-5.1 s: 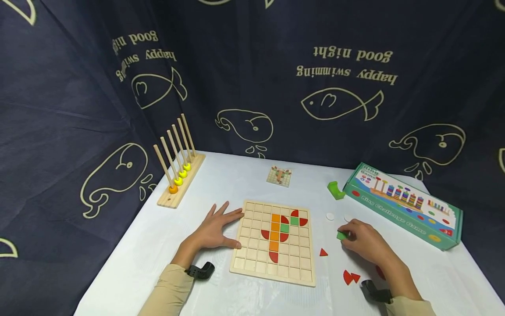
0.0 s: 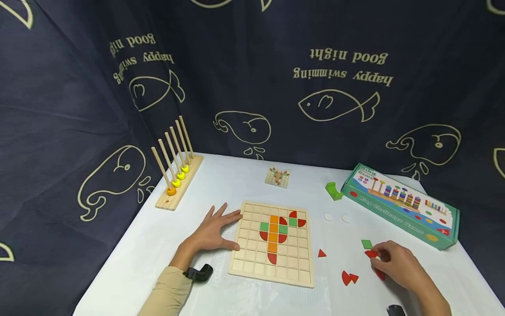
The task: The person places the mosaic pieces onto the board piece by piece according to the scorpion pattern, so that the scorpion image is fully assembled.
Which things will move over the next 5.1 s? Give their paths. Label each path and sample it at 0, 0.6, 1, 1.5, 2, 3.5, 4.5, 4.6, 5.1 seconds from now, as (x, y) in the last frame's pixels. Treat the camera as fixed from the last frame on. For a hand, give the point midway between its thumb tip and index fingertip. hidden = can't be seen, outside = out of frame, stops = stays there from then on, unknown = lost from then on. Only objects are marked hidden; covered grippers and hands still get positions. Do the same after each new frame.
red quarter-circle tile: (371, 254) (338, 238) (318, 228) (300, 225) (285, 217) (265, 219) stops
right hand: (372, 258) (338, 242) (321, 232) (303, 226) (287, 219) (267, 218) (306, 222) (313, 225) (338, 241)

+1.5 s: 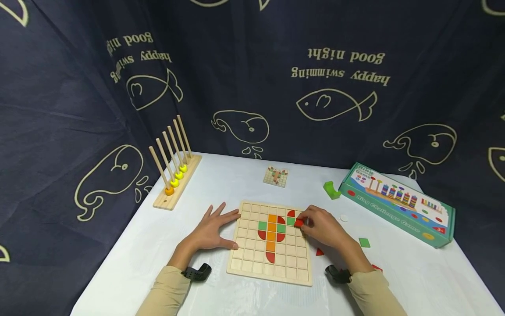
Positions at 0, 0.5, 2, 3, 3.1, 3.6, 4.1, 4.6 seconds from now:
red quarter-circle tile: (298, 224) (283, 216) (264, 218) stops
right hand: (301, 225) (285, 218) (265, 217) (304, 221) (311, 224) (336, 240) (342, 267) (341, 278)

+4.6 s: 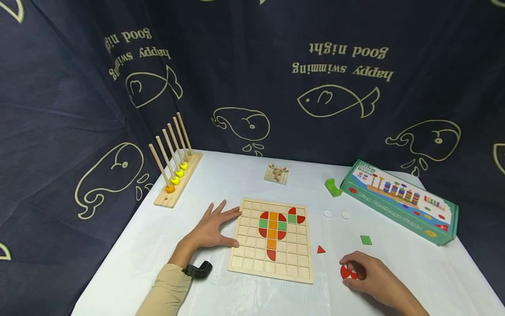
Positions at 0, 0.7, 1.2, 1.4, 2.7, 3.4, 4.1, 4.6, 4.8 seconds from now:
red quarter-circle tile: (345, 273) (335, 262) (312, 238) (303, 232) (256, 213) (248, 212) stops
right hand: (342, 276) (337, 265) (313, 241) (304, 235) (256, 215) (248, 212) (248, 212) (266, 210) (275, 212)

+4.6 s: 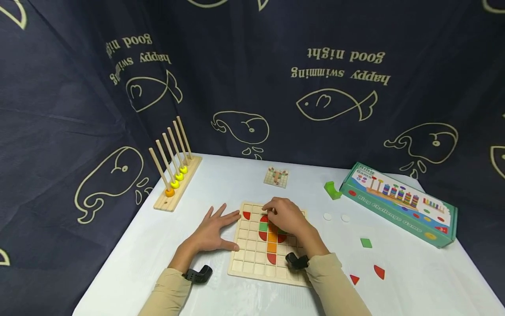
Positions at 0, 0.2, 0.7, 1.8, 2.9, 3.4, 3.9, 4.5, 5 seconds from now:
red quarter-circle tile: (380, 272) (380, 272) (380, 272) (380, 272) (365, 258) (336, 234) (314, 221) (289, 211) (272, 207)
right hand: (266, 213) (275, 215) (301, 224) (375, 264) (369, 259) (339, 232) (316, 221) (292, 209) (275, 206)

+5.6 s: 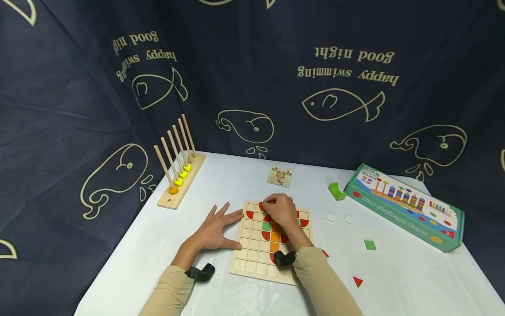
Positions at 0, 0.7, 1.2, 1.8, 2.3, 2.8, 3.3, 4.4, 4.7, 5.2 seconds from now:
green square tile: (370, 245) (370, 245) (370, 245) (370, 245) (370, 245) (370, 244) (373, 245) (316, 221) (301, 217) (282, 212)
right hand: (264, 205) (260, 206) (261, 206) (298, 210) (341, 227) (368, 247) (376, 249) (319, 225) (303, 219) (283, 214)

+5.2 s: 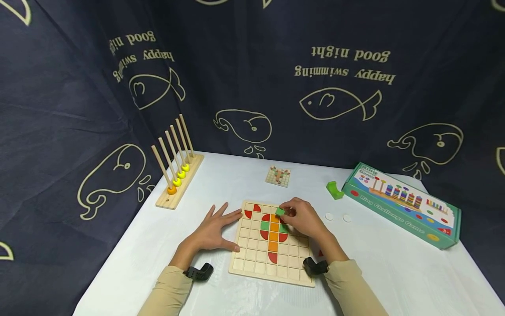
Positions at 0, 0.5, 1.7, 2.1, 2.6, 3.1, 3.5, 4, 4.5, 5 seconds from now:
green square tile: (280, 212) (266, 212) (256, 215) stops
round white eye piece: (329, 216) (329, 216) (329, 216) (329, 216) (329, 216) (329, 215) (331, 214) (333, 216) (323, 217) (319, 213)
right hand: (281, 214) (267, 214) (263, 214) (279, 212) (312, 213) (327, 215) (336, 212) (336, 217) (325, 218) (320, 216)

